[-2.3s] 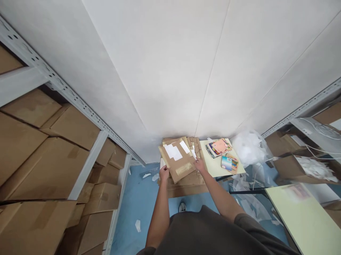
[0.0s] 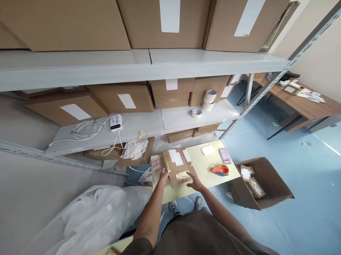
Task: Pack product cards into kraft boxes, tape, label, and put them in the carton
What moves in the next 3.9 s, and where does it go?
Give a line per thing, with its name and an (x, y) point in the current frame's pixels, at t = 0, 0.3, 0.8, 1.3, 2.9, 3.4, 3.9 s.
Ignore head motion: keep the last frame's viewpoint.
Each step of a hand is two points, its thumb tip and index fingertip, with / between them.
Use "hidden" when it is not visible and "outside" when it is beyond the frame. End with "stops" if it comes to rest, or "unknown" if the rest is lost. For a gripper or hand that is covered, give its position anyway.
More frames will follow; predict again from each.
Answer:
small kraft box with white labels: (180, 166) (181, 158) (195, 163) (191, 164) (187, 172) (189, 165) (197, 166)
right hand: (187, 186)/(185, 172) (190, 174)/(187, 168) (205, 168)/(202, 161) (200, 168)/(198, 159) unknown

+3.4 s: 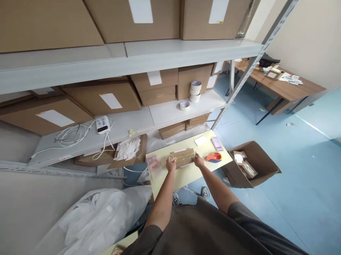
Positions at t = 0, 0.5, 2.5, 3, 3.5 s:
orange and blue tape dispenser: (213, 157) (212, 155) hidden hidden (191, 155)
right hand: (192, 157)/(194, 153) (213, 154)/(212, 146) unknown

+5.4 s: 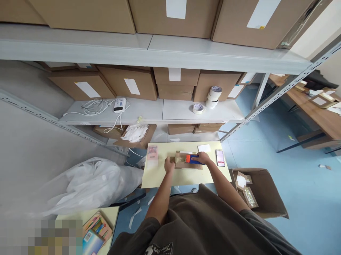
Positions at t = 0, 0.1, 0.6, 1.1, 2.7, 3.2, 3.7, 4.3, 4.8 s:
small kraft box with white labels: hidden (188, 161) (190, 160) (191, 160) (182, 151) (178, 157) (183, 156) (181, 156) (184, 154)
orange and blue tape dispenser: (194, 159) (194, 159) (201, 158) (216, 162) (214, 172) stops
right hand: (191, 159)/(197, 160) (190, 159)/(196, 159) (198, 159)/(204, 159) (212, 161)/(218, 161) unknown

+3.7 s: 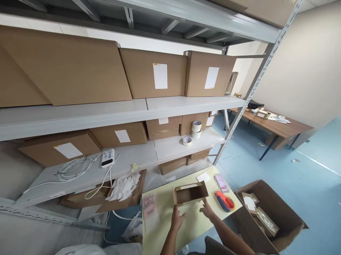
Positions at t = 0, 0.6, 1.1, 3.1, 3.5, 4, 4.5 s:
pink product cards in clear wrap: (151, 210) (151, 210) (151, 210) (153, 209) (149, 213) (156, 203) (189, 186)
left hand: (186, 213)/(181, 202) (182, 197)/(182, 196) (185, 211)/(175, 194) (148, 216)/(147, 213) (144, 220)/(145, 218) (148, 209)/(148, 205) (191, 191)/(190, 193)
right hand: (201, 208)/(198, 195) (197, 188)/(194, 184) (198, 193)/(191, 178) (156, 213)/(156, 204) (148, 223)/(150, 211) (160, 203)/(160, 199) (194, 181)/(190, 179)

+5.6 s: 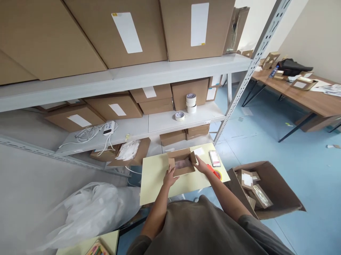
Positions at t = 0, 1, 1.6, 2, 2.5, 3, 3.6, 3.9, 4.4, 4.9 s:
small kraft box with white labels: (183, 164) (175, 166) (175, 165) (178, 165) (184, 165) (183, 165) stops
orange and blue tape dispenser: (214, 172) (214, 172) (214, 172) (214, 172) (211, 171) (211, 170) (184, 163) stops
left hand: (179, 177)/(175, 168) (170, 170)/(167, 156) (169, 170)/(167, 162) (173, 169)/(171, 161) (179, 170)/(176, 161) (181, 170)/(177, 161) (181, 172)/(178, 162) (180, 172)/(178, 162) (182, 156)/(184, 157) (181, 156)/(181, 159)
right hand: (193, 164)/(195, 155) (186, 166)/(183, 154) (183, 166)/(183, 158) (203, 164)/(204, 157) (209, 175)/(210, 172) (210, 175)/(211, 173) (183, 165)/(185, 164) (183, 166)/(185, 164) (186, 167)/(187, 166) (187, 167)/(188, 166)

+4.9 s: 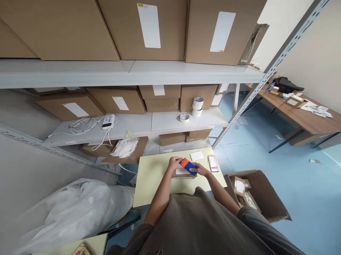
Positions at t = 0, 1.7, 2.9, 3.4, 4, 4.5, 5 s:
small kraft box with white labels: (183, 171) (185, 169) (185, 169) (173, 167) (176, 170) (182, 168) (169, 167)
orange and blue tape dispenser: (189, 166) (189, 168) (209, 169) (180, 162) (178, 163) (206, 171) (176, 165)
left hand: (183, 158)/(183, 162) (171, 167)/(174, 169) (175, 165)/(176, 168) (162, 161)/(163, 162) (169, 159)/(172, 162) (175, 160)/(176, 162) (155, 161)/(156, 161)
right hand: (189, 171)/(189, 169) (189, 171)/(193, 169) (208, 167)/(213, 167) (177, 161)/(184, 162) (174, 162)/(180, 160) (205, 168)/(211, 170) (175, 165)/(180, 165)

